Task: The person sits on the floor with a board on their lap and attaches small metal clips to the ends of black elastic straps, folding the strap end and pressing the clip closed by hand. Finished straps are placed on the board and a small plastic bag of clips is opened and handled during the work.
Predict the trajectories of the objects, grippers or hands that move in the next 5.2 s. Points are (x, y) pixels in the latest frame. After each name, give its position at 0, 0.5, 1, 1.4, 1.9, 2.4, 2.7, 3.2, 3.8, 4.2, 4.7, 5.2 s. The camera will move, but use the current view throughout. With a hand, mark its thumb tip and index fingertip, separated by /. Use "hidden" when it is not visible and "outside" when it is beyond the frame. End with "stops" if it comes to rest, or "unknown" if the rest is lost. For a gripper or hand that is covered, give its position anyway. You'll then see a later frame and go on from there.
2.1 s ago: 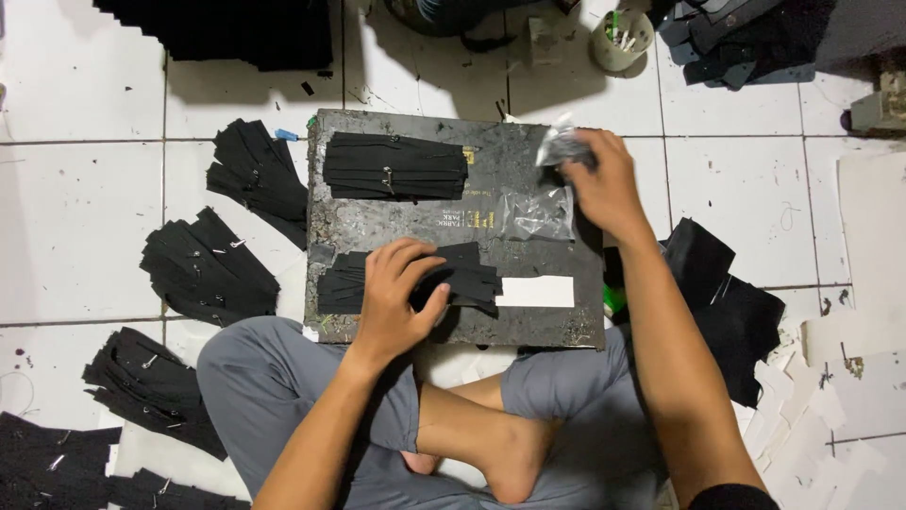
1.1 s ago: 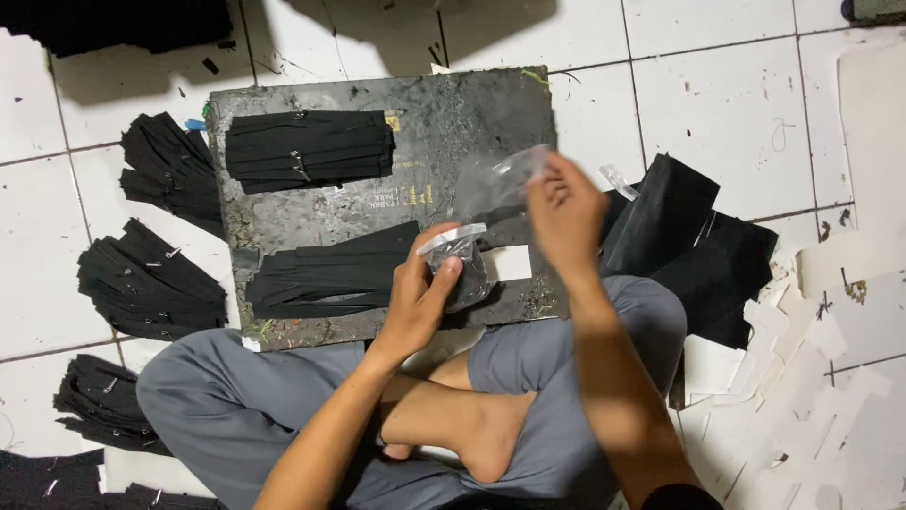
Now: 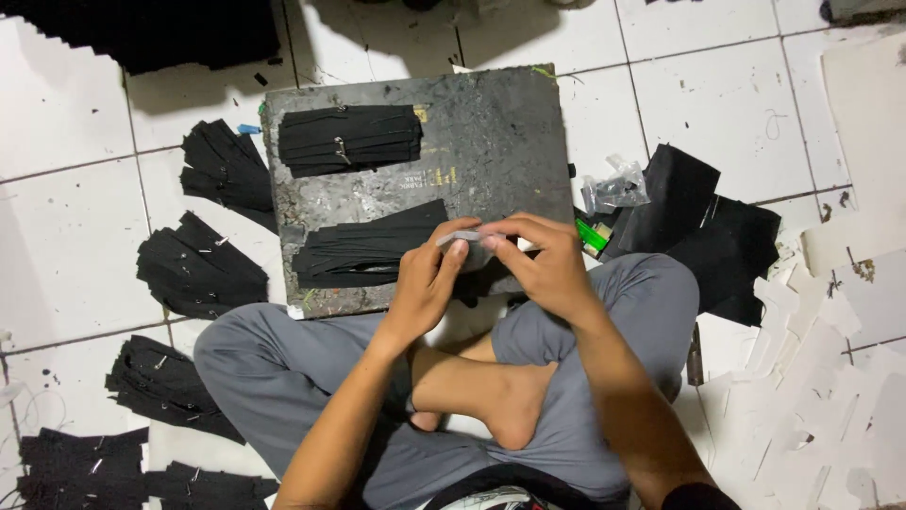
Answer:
folded clear plastic bag of metal clips: (473, 248) (468, 254) (482, 259) (482, 264) (477, 265) (473, 262) (476, 257) (463, 268) stops
left hand: (459, 243)/(477, 224) (458, 250)/(464, 244) (478, 254)/(476, 245) (461, 252)/(465, 258) (458, 247)/(460, 255) (456, 253)/(452, 255) (453, 247)/(451, 253) (421, 241)/(426, 235) (451, 260)/(449, 258) (445, 248)/(447, 255) (449, 255)/(447, 245) (446, 254)/(446, 259)
right hand: (488, 243)/(480, 235) (476, 249)/(472, 234) (485, 248)/(485, 257) (474, 257)/(475, 260) (466, 260)/(468, 263) (484, 249)/(482, 256) (459, 261)/(467, 257) (461, 262)/(465, 263) (462, 259)/(460, 265) (457, 261)/(460, 264) (468, 253)/(462, 258) (458, 261)/(459, 264)

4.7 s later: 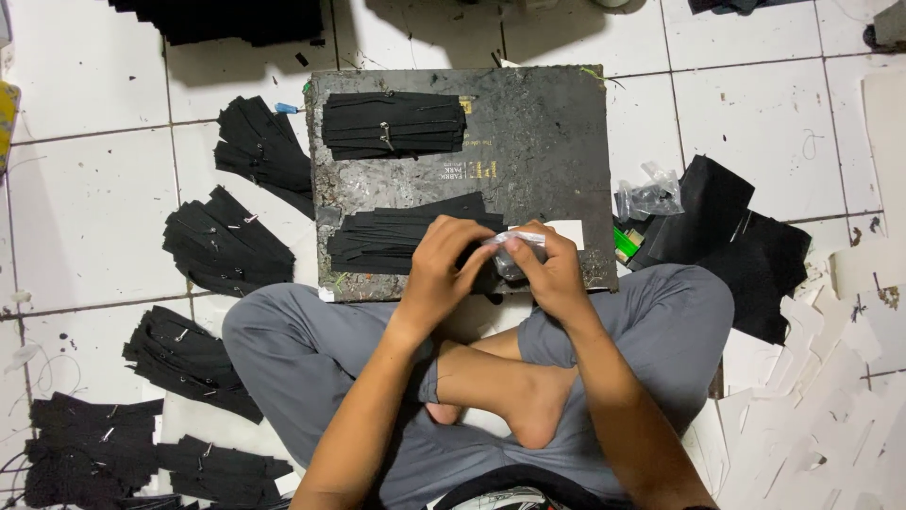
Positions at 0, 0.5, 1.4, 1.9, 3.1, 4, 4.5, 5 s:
left hand: (494, 242)/(493, 232) (490, 241)/(490, 246) (485, 225)/(488, 233) (500, 230)/(497, 230) (508, 238)/(505, 243) (498, 235)/(504, 241) (497, 235)/(500, 241) (505, 234)/(511, 240)
right hand: (509, 242)/(502, 247) (500, 249)/(500, 253) (517, 238)/(515, 237) (509, 243)/(509, 248) (512, 246)/(508, 250) (519, 248)/(515, 256) (514, 239)/(525, 238) (510, 235)/(514, 237)

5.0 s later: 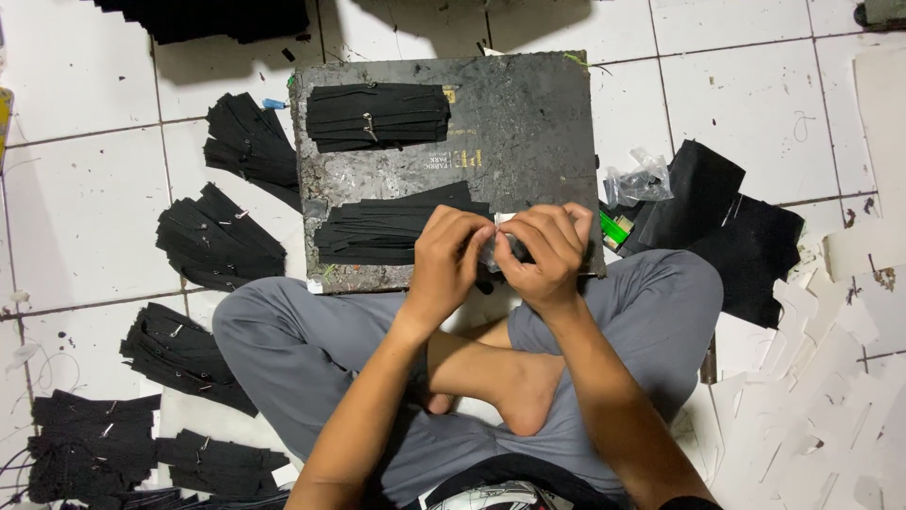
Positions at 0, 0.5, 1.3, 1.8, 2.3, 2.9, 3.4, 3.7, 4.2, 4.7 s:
folded clear plastic bag of metal clips: (498, 251) (510, 250) (508, 246) (497, 232) (481, 230) (475, 228) (481, 227) (481, 239) (479, 240) (486, 225)
left hand: (488, 224)/(495, 230) (500, 227)/(499, 233) (502, 230)/(505, 228) (491, 218)/(492, 216) (457, 217)/(457, 205) (433, 215)/(452, 200) (455, 224)/(461, 219) (463, 231)/(468, 225) (463, 227)/(468, 230) (471, 237)/(474, 239)
right hand: (494, 225)/(497, 227) (505, 228)/(507, 236) (511, 227)/(514, 231) (542, 223)/(538, 226) (609, 202)/(596, 195) (478, 221)/(478, 197) (474, 234)/(506, 185) (484, 230)/(496, 219) (486, 223)/(497, 213) (477, 240)/(476, 240)

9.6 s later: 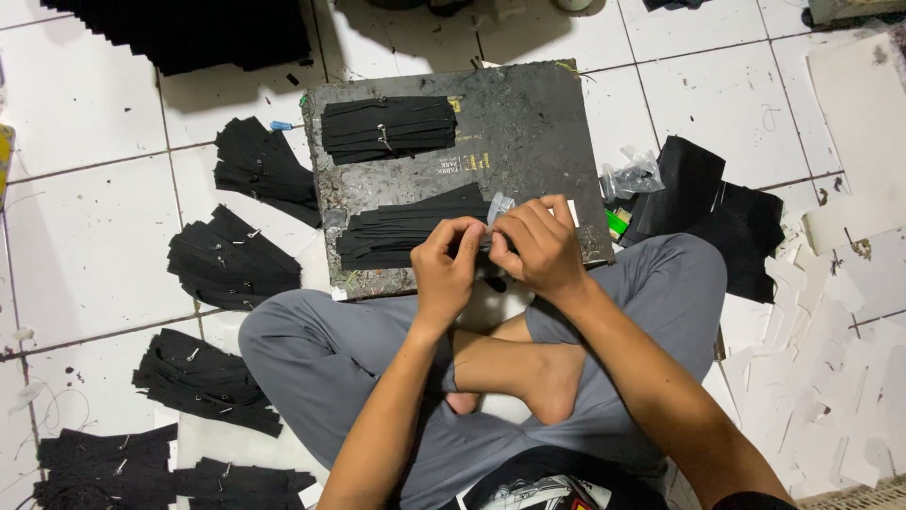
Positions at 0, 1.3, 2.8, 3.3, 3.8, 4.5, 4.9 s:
folded clear plastic bag of metal clips: (495, 218) (499, 219) (538, 220) (525, 224) (513, 231) (507, 235) (512, 251)
left hand: (478, 224)/(483, 228) (485, 226)/(476, 214) (529, 222)/(529, 219) (509, 230)/(504, 214) (505, 243)/(504, 234) (490, 228)/(491, 221) (506, 224)/(506, 205)
right hand: (493, 226)/(497, 229) (590, 184)/(589, 182) (628, 165)/(625, 150) (588, 199)/(589, 173) (601, 208)/(614, 175) (550, 236)/(553, 201) (512, 266)/(510, 240)

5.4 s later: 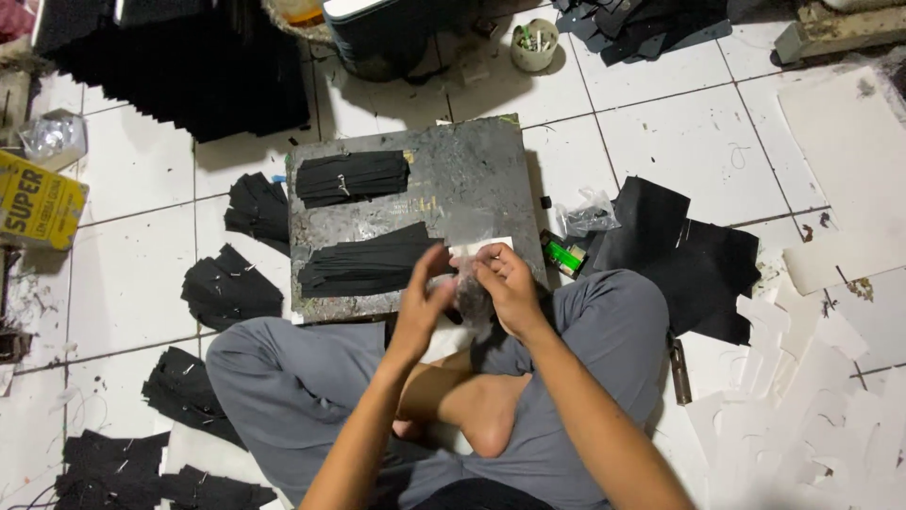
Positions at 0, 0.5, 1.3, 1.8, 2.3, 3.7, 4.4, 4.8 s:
folded clear plastic bag of metal clips: (471, 286) (455, 287) (454, 267) (466, 221) (472, 220) (452, 216) (464, 234) (440, 212)
left hand: (456, 283)/(441, 247) (464, 314)/(462, 306) (457, 305)/(446, 294) (450, 252)/(440, 237) (441, 241)/(435, 224) (429, 234)/(432, 207) (442, 269)/(434, 256) (419, 241)/(417, 221)
right hand: (469, 264)/(472, 255) (480, 253)/(486, 221) (500, 225)/(498, 214) (521, 219)/(516, 212) (519, 219)/(516, 209) (502, 218)/(498, 210) (493, 213)/(489, 209) (531, 203)/(514, 193)

